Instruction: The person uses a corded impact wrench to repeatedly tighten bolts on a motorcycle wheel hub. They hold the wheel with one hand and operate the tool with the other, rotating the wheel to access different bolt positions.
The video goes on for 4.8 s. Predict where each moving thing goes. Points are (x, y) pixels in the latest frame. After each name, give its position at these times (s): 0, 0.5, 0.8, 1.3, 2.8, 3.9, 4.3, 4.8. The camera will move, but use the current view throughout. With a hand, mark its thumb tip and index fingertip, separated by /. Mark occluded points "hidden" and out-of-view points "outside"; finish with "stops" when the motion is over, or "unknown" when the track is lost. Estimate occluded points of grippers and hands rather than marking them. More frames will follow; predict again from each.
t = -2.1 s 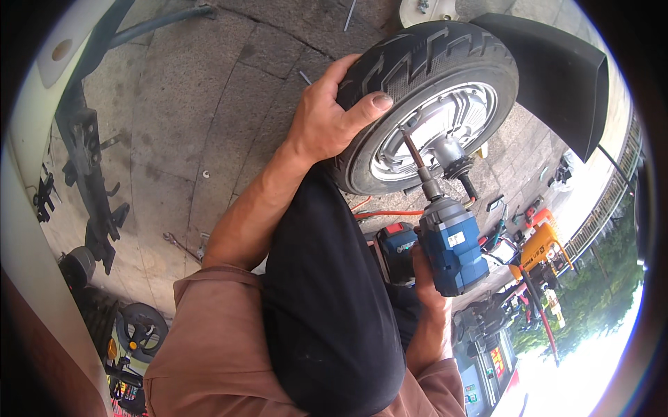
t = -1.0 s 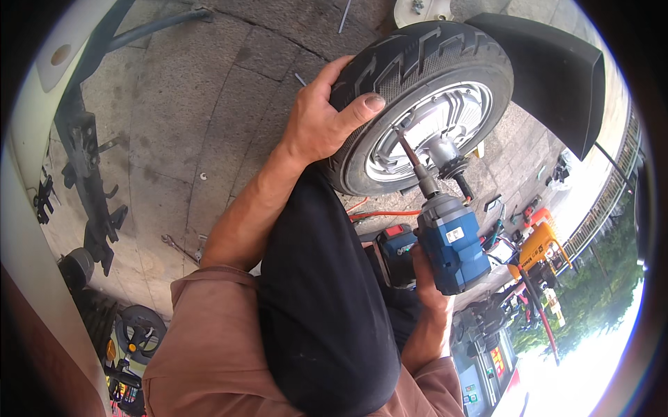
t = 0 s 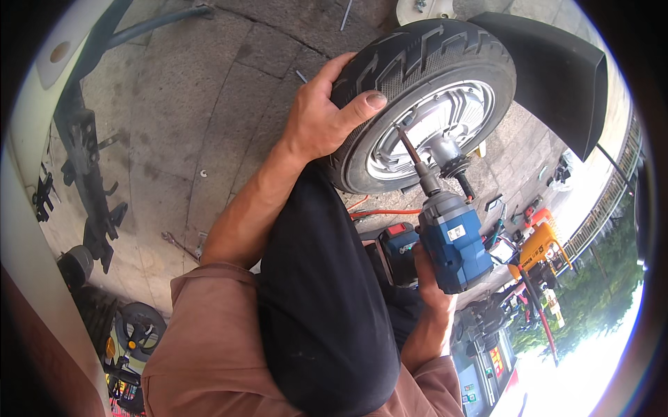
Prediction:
blue impact wrench: (452, 239) (451, 238) (452, 236) (449, 250) (445, 285) (451, 248) (484, 239) (489, 192)
small metal bolt: hidden hidden hidden hidden (461, 199) (486, 206) (518, 191) (472, 108)
left hand: (386, 100)/(359, 58) (387, 101)/(358, 57) (385, 99)/(360, 57) (374, 96)/(351, 56) (459, 202)/(458, 197) (494, 204)/(482, 200) (529, 199)/(517, 171) (424, 45)/outside
right hand: (416, 252)/(420, 231) (418, 246)/(419, 241) (421, 247)/(421, 241) (424, 258)/(422, 250) (436, 278)/(443, 271) (431, 256)/(448, 238) (469, 253)/(467, 225) (471, 206)/(478, 195)

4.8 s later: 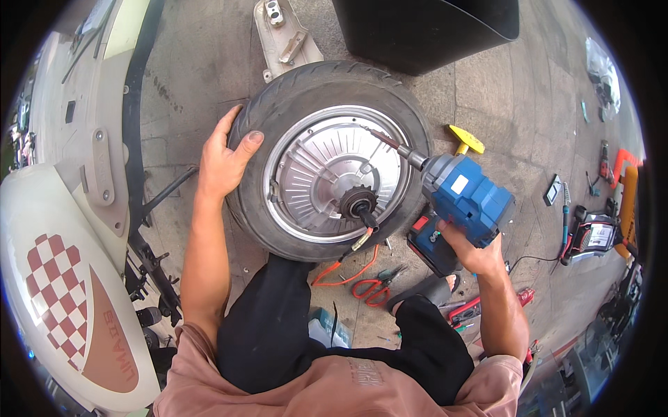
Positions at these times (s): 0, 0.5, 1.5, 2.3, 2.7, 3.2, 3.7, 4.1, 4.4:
blue impact wrench: (461, 196) (458, 181) (442, 176) (454, 164) (452, 171) (453, 171) (452, 170) (452, 169) (485, 199)
small metal bolt: (367, 129) (363, 124) (357, 122) (355, 120) (355, 121) (354, 121) (354, 120) (354, 120) hidden
left hand: (260, 134)/(235, 108) (267, 134)/(243, 109) (269, 135)/(245, 108) (276, 141)/(250, 106) stops
right hand: (441, 227)/(447, 209) (434, 214)/(440, 195) (434, 208)/(439, 184) (435, 200)/(437, 174) (432, 203)/(434, 186) (432, 204)/(434, 187) (434, 206)/(438, 182) (433, 206)/(437, 178) unknown

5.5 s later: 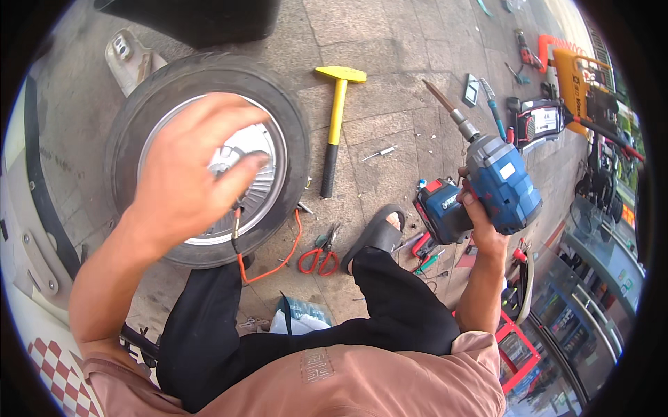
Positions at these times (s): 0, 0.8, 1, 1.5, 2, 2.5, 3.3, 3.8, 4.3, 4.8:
blue impact wrench: (498, 185) (493, 220) (472, 228) (404, 216) (392, 215) (365, 172) (347, 149) (341, 143) (342, 155) (346, 168)
small metal bolt: hidden hidden (405, 137) (319, 157) (304, 168) (274, 134) (267, 132) stops
left hand: (245, 165)/(249, 125) (417, 141)/(413, 132) (403, 141)/(400, 134) (308, 157)/(313, 157) (295, 168)/(300, 168) (269, 137)/(282, 132) (276, 151)/(285, 144) (108, 55)/(118, 47) (133, 155)/(112, 144) (131, 157)/(111, 144)
right hand: (466, 196)/(474, 173) (476, 223)/(482, 205) (447, 235)/(449, 214) (384, 237)/(385, 224) (382, 237)/(384, 226) (357, 203)/(358, 183) (346, 180)/(343, 161) (338, 175)/(336, 160) (351, 180)/(338, 158) (341, 199)/(331, 179)

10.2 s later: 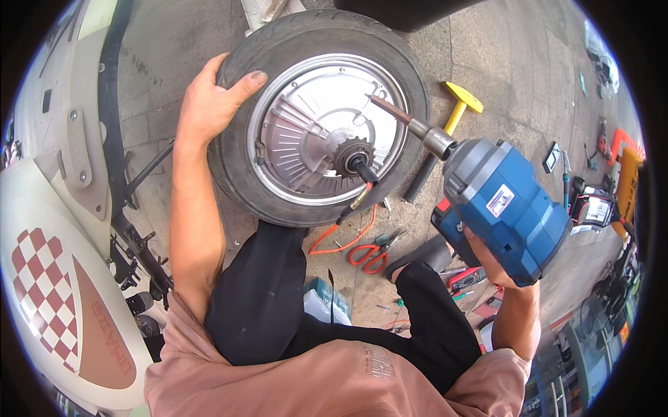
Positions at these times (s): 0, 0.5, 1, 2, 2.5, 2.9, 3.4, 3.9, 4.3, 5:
blue impact wrench: (501, 206) (381, 192) (389, 186) (472, 311) (418, 289) (423, 280) (420, 274) (422, 284) (418, 280) (401, 274)
wheel with silver hub motor: (325, 125) (315, 128) (310, 130) (273, 156) (301, 146) (290, 149) (269, 155) (270, 156) (267, 156) (262, 155)
left hand: (266, 77)/(227, 55) (284, 78)/(248, 53) (289, 75)/(252, 55) (270, 111)/(252, 67) (257, 120)/(256, 70) (257, 114)/(253, 68) (254, 117)/(251, 68) (249, 114)/(252, 69) (254, 117)/(249, 68) (248, 122)/(244, 71)
right hand: (468, 236)/(470, 220) (355, 226)/(357, 201) (362, 225)/(367, 191) (423, 329)/(457, 267) (375, 303)/(392, 264) (378, 296)/(399, 246) (377, 293)/(392, 254) (370, 294)/(388, 259) (365, 293)/(379, 259) (351, 288)/(363, 260)

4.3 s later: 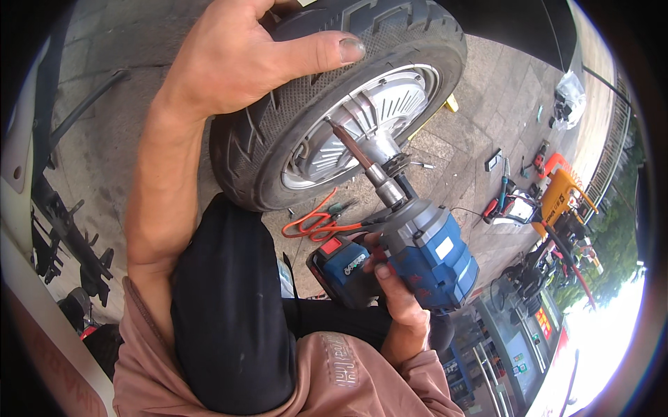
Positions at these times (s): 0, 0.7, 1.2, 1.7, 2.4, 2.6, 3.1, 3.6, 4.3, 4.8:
blue impact wrench: (425, 255) (418, 250) (418, 258) (416, 259) (502, 240) (446, 212) (412, 197) (411, 196) (411, 197) (407, 201)
wheel with silver hub motor: (348, 112) (341, 109) (341, 109) (346, 110) (341, 98) (328, 94) (286, 81) (287, 82) (295, 84) (292, 82)
left hand: (376, 63)/outside (367, 64)/outside (376, 52)/outside (354, 43)/outside (298, 18)/outside (278, 11)/outside (213, 6)/outside (214, 7)/outside (235, 10)/outside (227, 12)/outside
right hand: (370, 269)/(383, 235) (366, 265)/(372, 236) (366, 261)/(370, 240) (373, 260)/(381, 240) (466, 247)/(470, 224) (425, 227)/(428, 212) (399, 219)/(405, 201) (396, 217)/(403, 202) (399, 218)/(404, 198) (407, 215)/(418, 181)

